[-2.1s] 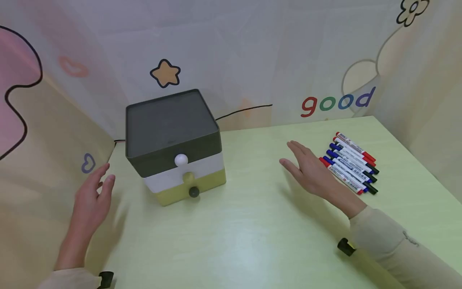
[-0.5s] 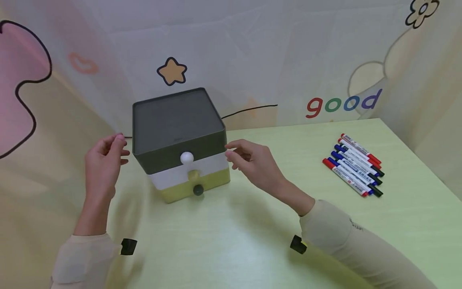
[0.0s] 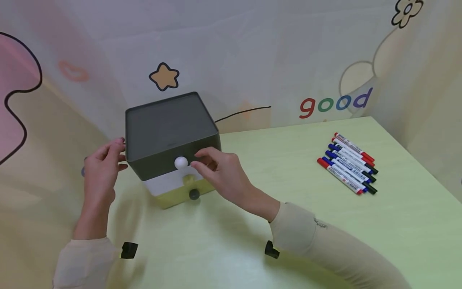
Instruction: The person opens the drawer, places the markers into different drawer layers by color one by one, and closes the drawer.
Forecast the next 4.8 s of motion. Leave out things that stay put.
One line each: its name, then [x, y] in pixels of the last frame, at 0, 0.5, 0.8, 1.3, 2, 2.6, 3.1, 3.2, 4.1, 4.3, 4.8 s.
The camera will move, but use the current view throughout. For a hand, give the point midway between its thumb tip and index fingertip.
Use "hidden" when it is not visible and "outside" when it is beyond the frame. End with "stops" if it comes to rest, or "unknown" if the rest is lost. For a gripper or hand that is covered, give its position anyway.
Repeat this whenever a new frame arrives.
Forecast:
three-tier drawer cabinet: [174, 136] [174, 136] [174, 136] [174, 136] [180, 136] [197, 135] [209, 135] [212, 135] [233, 135] [237, 135] [246, 134]
dark green drawer with white knob: [178, 159] [178, 159] [178, 159] [178, 159] [184, 160] [202, 160] [214, 160] [216, 160] [237, 159] [241, 159] [249, 159]
left hand: [135, 140] [138, 139] [138, 141] [137, 141] [142, 140] [160, 138] [171, 136] [175, 137] [195, 134] [199, 134] [206, 132]
right hand: [200, 162] [189, 166] [187, 165] [186, 165] [189, 166] [206, 166] [217, 165] [220, 166] [239, 166] [243, 165] [250, 165]

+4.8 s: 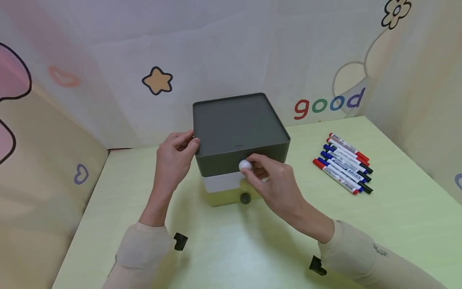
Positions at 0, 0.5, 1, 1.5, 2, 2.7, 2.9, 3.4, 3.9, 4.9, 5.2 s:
three-tier drawer cabinet: [240, 136] [249, 135] [252, 135] stops
dark green drawer with white knob: [245, 161] [252, 160] [255, 160] [255, 159] [256, 159] [256, 159] [256, 159] [256, 162] [257, 164] [259, 170] [260, 172]
left hand: [201, 135] [209, 133] [213, 131] stops
right hand: [245, 167] [253, 166] [256, 165] [256, 165] [255, 167] [255, 167] [256, 167] [257, 169] [257, 173] [261, 186] [262, 190]

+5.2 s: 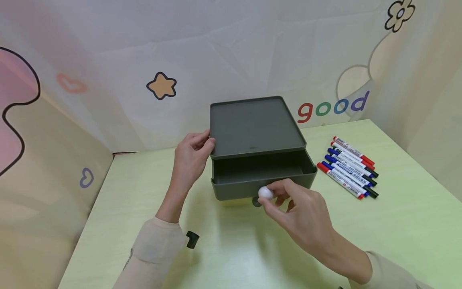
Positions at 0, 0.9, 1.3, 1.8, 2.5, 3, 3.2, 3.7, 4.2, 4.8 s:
dark green drawer with white knob: [263, 176] [264, 180] [265, 183] [266, 186] [268, 191] [269, 195] [268, 196] stops
right hand: [265, 194] [265, 204] [266, 210] [266, 216] [271, 230] [268, 237] [270, 241] [269, 245] stops

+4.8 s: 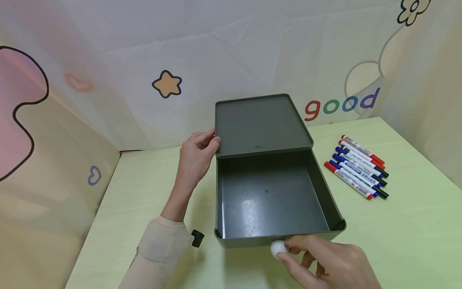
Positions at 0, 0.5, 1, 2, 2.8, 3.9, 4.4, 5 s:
red-capped white marker: [348, 181] [348, 181] [348, 181] [348, 181] [348, 181] [348, 181] [337, 174] [335, 176]
right hand: [277, 247] [308, 226] [359, 184] [373, 150] [353, 160] [339, 171] [334, 172] [332, 175]

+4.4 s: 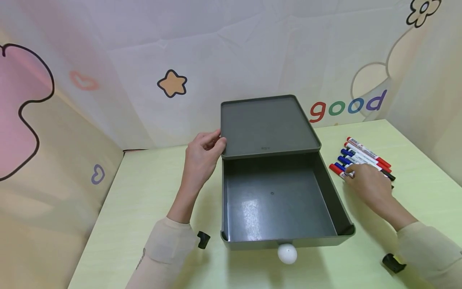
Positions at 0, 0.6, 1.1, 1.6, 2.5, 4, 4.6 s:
red-capped white marker: [346, 177] [345, 179] [346, 176] [353, 170] [369, 157] [337, 150] [317, 166]
right hand: [339, 174] [337, 177] [338, 174] [345, 170] [359, 160] [325, 153] [306, 166]

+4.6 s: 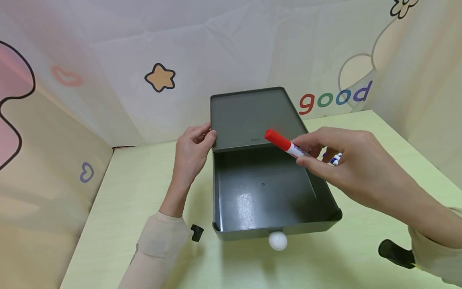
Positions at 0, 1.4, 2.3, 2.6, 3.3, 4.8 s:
red-capped white marker: [302, 155] [280, 186] [278, 226] stops
right hand: [294, 157] [273, 188] [283, 184] [295, 172] [330, 143] [365, 127]

